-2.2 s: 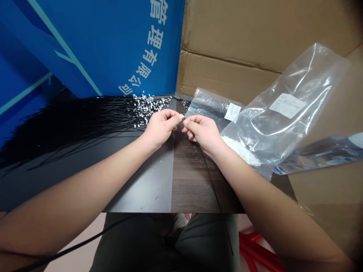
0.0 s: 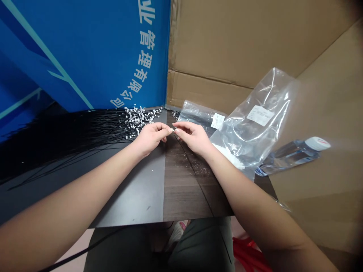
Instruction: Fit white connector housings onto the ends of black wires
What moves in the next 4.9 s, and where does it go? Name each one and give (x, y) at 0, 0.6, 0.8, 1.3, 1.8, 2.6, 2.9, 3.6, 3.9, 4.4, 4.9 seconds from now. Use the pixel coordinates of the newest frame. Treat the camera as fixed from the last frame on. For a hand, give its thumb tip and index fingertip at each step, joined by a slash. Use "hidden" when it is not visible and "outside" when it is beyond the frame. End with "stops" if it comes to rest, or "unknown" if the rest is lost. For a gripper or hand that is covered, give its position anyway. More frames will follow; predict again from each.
thin black wire: (196, 177) (189, 174) (190, 175) (177, 182) (173, 186) (168, 180) (168, 179) (168, 181) (167, 181) (164, 179) (161, 178)
small white connector housing: (172, 130) (174, 129) (175, 129) (174, 131) (175, 137) (178, 139) stops
left hand: (174, 131)/(170, 134) (178, 131)/(174, 136) (179, 133)/(176, 137) (175, 137)/(172, 139) (176, 142)/(172, 144) stops
right hand: (175, 131)/(172, 127) (177, 129)/(174, 130) (177, 128)/(174, 129) (175, 131)/(175, 133) (178, 138)/(177, 141) (178, 140)/(179, 141) stops

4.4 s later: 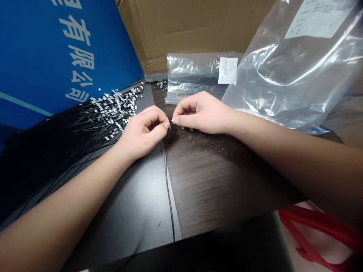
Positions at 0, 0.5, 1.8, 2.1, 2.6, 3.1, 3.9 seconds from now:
thin black wire: (168, 184) (164, 184) (149, 183) (152, 183) (151, 183) (146, 183) (145, 184)

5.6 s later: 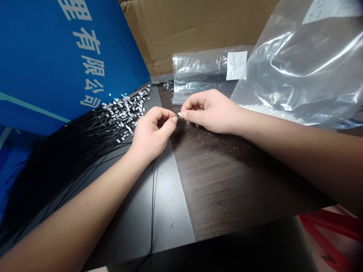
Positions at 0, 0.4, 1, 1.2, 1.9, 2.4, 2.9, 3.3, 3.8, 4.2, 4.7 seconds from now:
thin black wire: (154, 184) (156, 184) (156, 185) (156, 185) (156, 185) (157, 188) (155, 199) (137, 217) hidden hidden hidden
small white connector housing: (180, 114) (180, 116) (180, 117) (180, 118) (180, 116) (179, 115) (175, 122) (164, 137) hidden hidden hidden
left hand: (177, 120)/(176, 122) (177, 121)/(175, 125) (178, 122)/(176, 126) (178, 122)/(176, 126) (179, 121)/(176, 124) (182, 115)/(179, 125) (179, 120)/(172, 127) (172, 133)/(162, 142) (54, 108)/(63, 112) (212, 138)/(199, 147) (223, 156)/(206, 164)
right hand: (178, 117)/(184, 119) (180, 119)/(184, 121) (183, 120)/(185, 123) (182, 122)/(185, 124) (181, 119)/(184, 121) (180, 117)/(185, 119) (177, 120)/(183, 124) (180, 113)/(186, 115) (192, 89)/(194, 96) (208, 78)/(208, 84) (164, 89)/(163, 92)

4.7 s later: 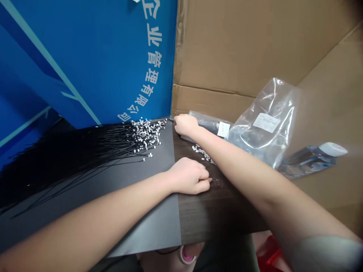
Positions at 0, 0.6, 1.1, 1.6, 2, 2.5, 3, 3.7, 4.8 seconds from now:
thin black wire: hidden hidden hidden (311, 152) (201, 209) (198, 203) (200, 206) (202, 209) (212, 195)
left hand: (211, 180)/(198, 185) (212, 180)/(199, 183) (213, 177)/(196, 180) (206, 157)/(198, 163) (207, 156)/(201, 165) (201, 157)/(196, 167) (202, 159)/(195, 168) (203, 160)/(194, 168) (190, 148)/(188, 150)
right hand: (179, 126)/(177, 126) (177, 127)/(176, 126) (194, 88)/(194, 89) (278, 71)/(303, 71) (193, 130)/(196, 126) (193, 135)/(191, 135) (190, 139)/(191, 140) (191, 147)/(188, 146) (214, 122)/(216, 125)

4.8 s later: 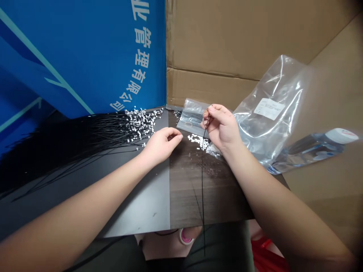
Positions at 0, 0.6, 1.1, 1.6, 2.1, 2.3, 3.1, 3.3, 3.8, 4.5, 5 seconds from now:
left hand: (183, 137)/(182, 139) (192, 139)/(190, 137) (190, 136)/(188, 139) (186, 135)/(188, 136) (184, 135)/(187, 134) (184, 135)/(186, 136) (180, 127)/(175, 128) (179, 134)/(172, 132) (180, 136)/(174, 132) stops
right hand: (207, 109)/(210, 112) (208, 105)/(207, 112) (205, 107)/(204, 113) (205, 108)/(204, 112) (206, 107)/(206, 112) (205, 107)/(205, 112) (193, 119)/(196, 122) (187, 124)/(191, 126) (179, 133)/(184, 134) stops

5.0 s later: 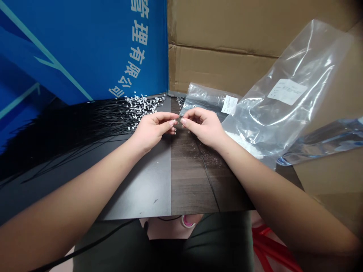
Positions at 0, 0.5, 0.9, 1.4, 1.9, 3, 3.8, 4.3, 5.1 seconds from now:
thin black wire: (208, 176) (208, 176) (208, 176) (206, 175) (206, 175) (209, 176) (212, 173) (215, 175) (218, 176)
left hand: (181, 124)/(179, 118) (179, 124)/(180, 118) (181, 125)/(178, 121) (180, 122)/(176, 118) (182, 125)/(178, 121) (179, 122)/(175, 127) stops
right hand: (181, 121)/(185, 123) (180, 121)/(184, 124) (181, 122)/(184, 124) (178, 120)/(183, 123) (176, 121)/(182, 124) (179, 122)/(183, 125) (173, 128)/(177, 131) (173, 127)/(178, 131) (174, 126)/(179, 131)

